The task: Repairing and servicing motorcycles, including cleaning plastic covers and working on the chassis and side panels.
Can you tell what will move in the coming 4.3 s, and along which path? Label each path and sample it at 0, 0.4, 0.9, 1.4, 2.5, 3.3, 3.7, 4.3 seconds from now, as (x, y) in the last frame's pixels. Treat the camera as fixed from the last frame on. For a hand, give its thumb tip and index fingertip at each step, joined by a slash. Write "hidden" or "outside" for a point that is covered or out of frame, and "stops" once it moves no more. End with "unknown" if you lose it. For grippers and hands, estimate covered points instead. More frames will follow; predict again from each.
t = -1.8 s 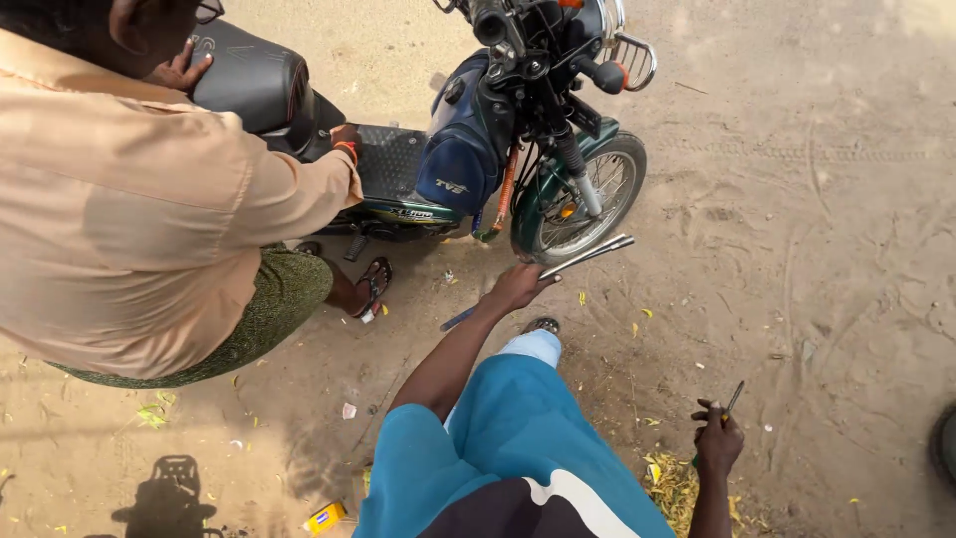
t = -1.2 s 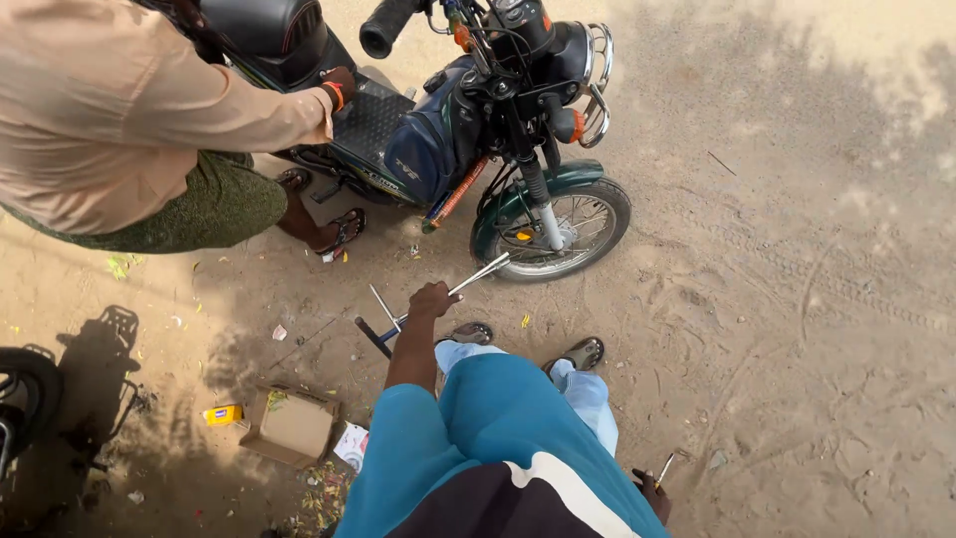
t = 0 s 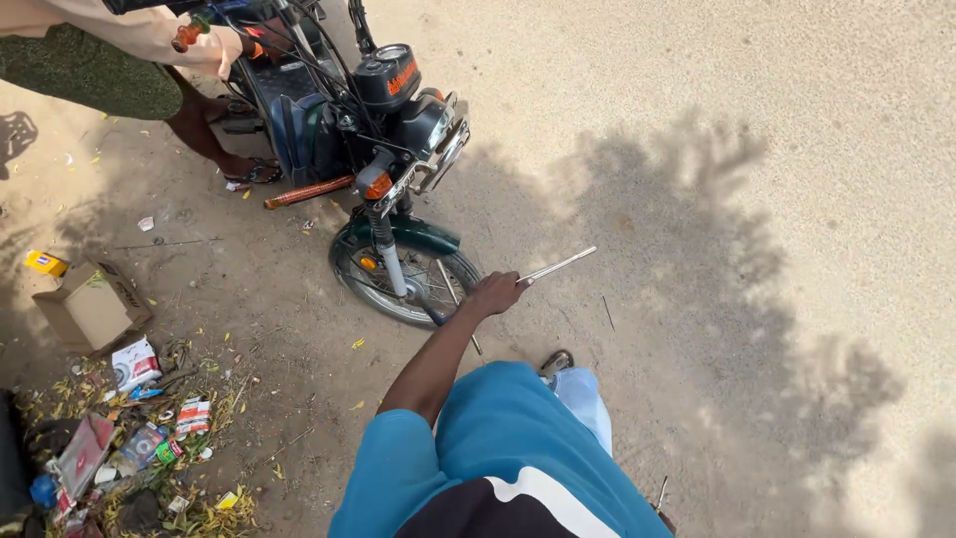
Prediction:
pair of T-handle socket wrenches: (511, 287) (593, 165) outside outside outside (382, 40) (398, 60) (403, 67)
green-handled screwdriver: (660, 501) (761, 317) outside outside outside hidden hidden hidden
left hand: (530, 281)/(513, 287) (607, 156)/(591, 175) outside outside outside (292, 35)/(274, 52) (292, 32)/(275, 57) (294, 48)/(277, 56)
right hand: (658, 470)/(647, 473) (750, 300)/(736, 307) outside outside outside (388, 48)/(388, 50) (406, 66)/(404, 66) (412, 69)/(408, 71)

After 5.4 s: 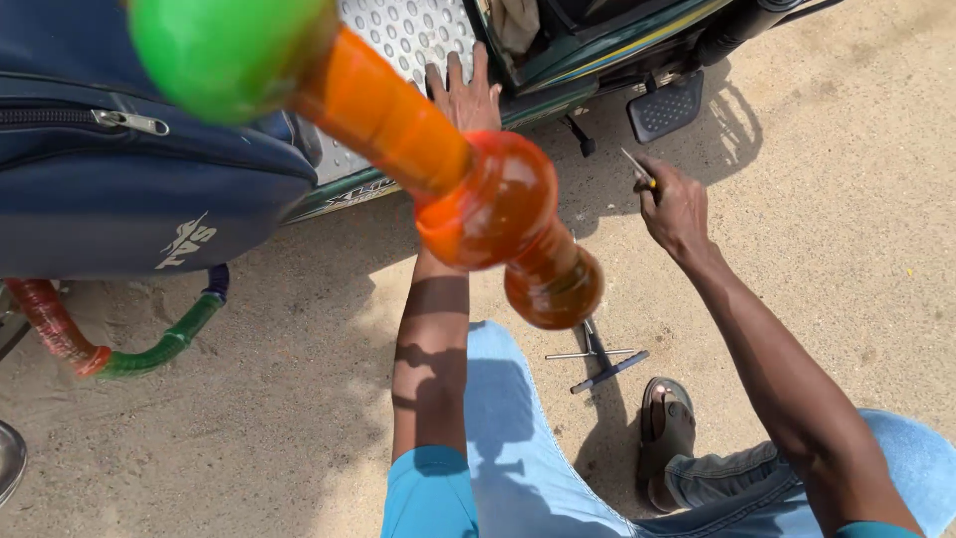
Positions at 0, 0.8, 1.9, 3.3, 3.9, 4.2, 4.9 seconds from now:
green-handled screwdriver: (647, 176) (801, 11) (722, 62) (784, 156) (747, 174) (741, 172) (619, 141)
plastic-wrapped whitish packet: (514, 22) (514, 22) (514, 22) outside outside (403, 30) (423, 53)
left hand: (497, 91)/(481, 41) (466, 110)/(475, 92) (475, 87)/(477, 50) (528, 1)/outside (496, 22)/(494, 33) (398, 29)/(386, 26) (460, 68)/(410, 25)
right hand: (651, 177)/(640, 157) outside outside (762, 131)/(729, 135) (729, 151)/(697, 158) (723, 150)/(692, 159) (609, 150)/(612, 148)

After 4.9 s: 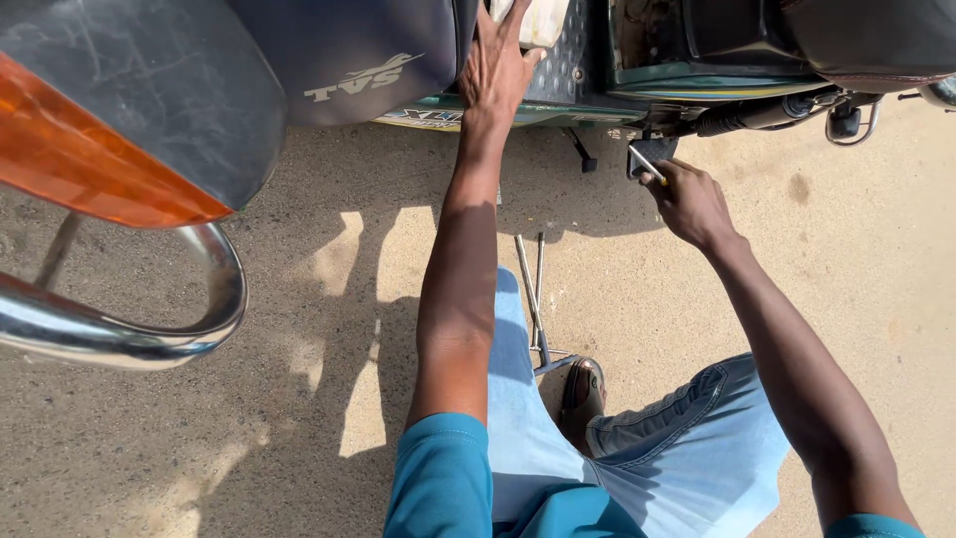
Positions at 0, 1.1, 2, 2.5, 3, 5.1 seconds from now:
green-handled screwdriver: (657, 176) (628, 69) (804, 135) (850, 113) (758, 133) (751, 157)
plastic-wrapped whitish packet: (538, 18) (523, 7) outside outside stops
left hand: (543, 49)/outside (506, 66)/outside (567, 51)/(571, 7) (743, 20)/outside outside unknown
right hand: (650, 180)/(644, 180) (629, 64)/(644, 78) (833, 106)/(837, 99) (849, 93)/(851, 83) (768, 114)/(759, 102) (759, 139)/(756, 136)

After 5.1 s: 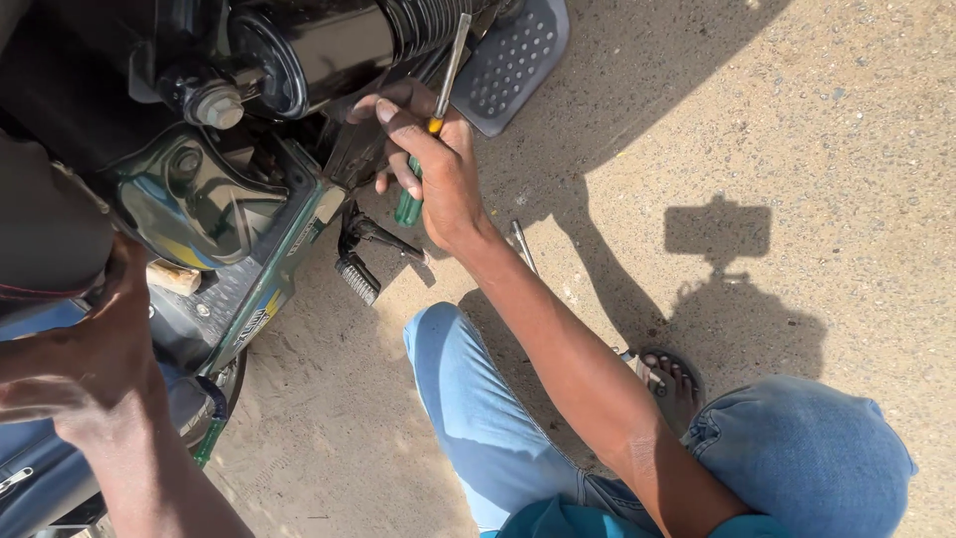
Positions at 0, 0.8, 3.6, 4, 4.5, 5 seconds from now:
green-handled screwdriver: (433, 126) (526, 149) (321, 60) (381, 103) (385, 133) (371, 136)
right hand: (390, 116)/(374, 128) (491, 124)/(480, 127) outside (315, 60)/(321, 45) (324, 69)/(335, 67) (332, 72)/(346, 87)

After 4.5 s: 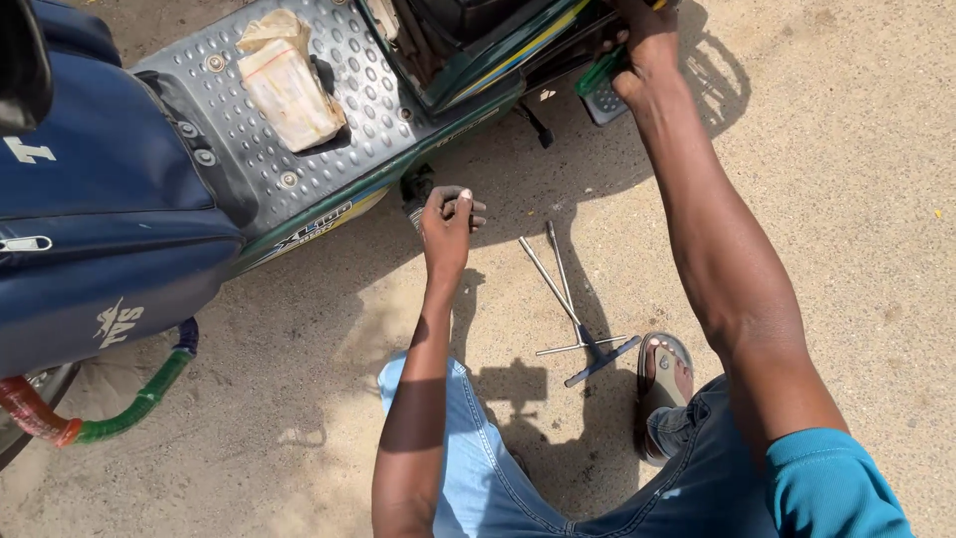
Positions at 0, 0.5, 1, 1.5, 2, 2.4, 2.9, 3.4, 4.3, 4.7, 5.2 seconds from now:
green-handled screwdriver: (615, 57) (603, 56) (617, 77) (622, 86) (612, 97) (632, 83) (672, 30) (680, 16) (673, 18) (675, 19) (684, 15)
left hand: (464, 190)/(466, 193) (502, 228)/(488, 215) (515, 226)/(506, 212) (511, 231)/(503, 217) (521, 234)/(511, 221) (518, 233)/(505, 215) (527, 233)/(511, 213) stops
right hand: outside outside/(631, 8) (623, 35)/(617, 31) (625, 20)/(611, 43) (616, 24)/(598, 33) (638, 21)/(625, 15) (642, 3)/(634, 3) outside/(639, 5) (638, 3)/(636, 5) (642, 7)/(637, 7) (643, 3)/(643, 0)

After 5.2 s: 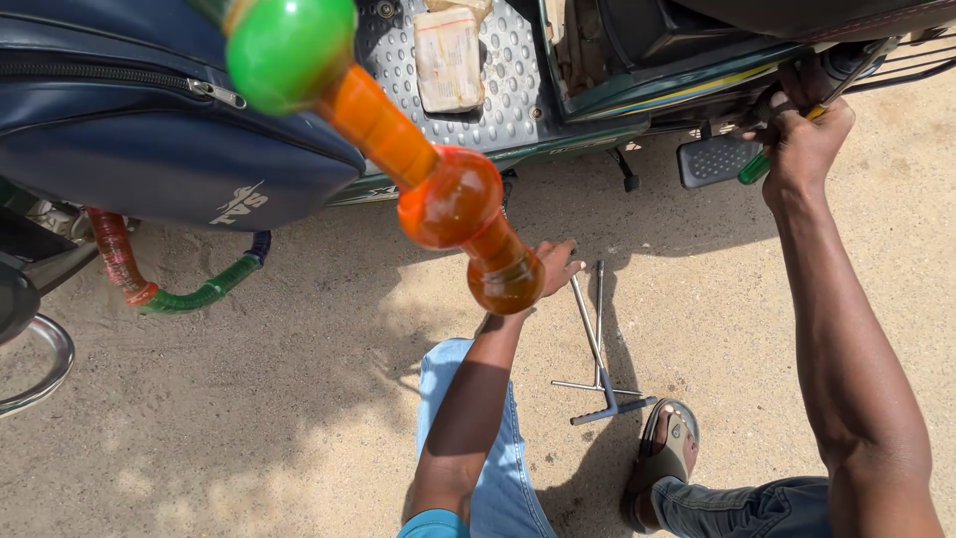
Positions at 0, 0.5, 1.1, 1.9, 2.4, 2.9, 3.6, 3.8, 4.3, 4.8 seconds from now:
green-handled screwdriver: (810, 117) (809, 179) (794, 13) outside outside (777, 41) (730, 95) (698, 97) (759, 35) (713, 19)
left hand: (578, 267)/(570, 246) (589, 263)/(584, 246) (595, 261)/(587, 255) (603, 263)/(594, 258) (600, 260)/(591, 255) (593, 252)/(586, 247) (439, 177)/(437, 127) (439, 175)/(440, 124) (448, 172)/(443, 119) (453, 175)/(450, 117)
right hand: (775, 95)/(776, 92) (807, 100)/(814, 94) (805, 29)/outside (820, 3)/outside outside outside (749, 48)/(715, 15) (716, 70)/(699, 14) (744, 43)/outside (704, 44)/outside

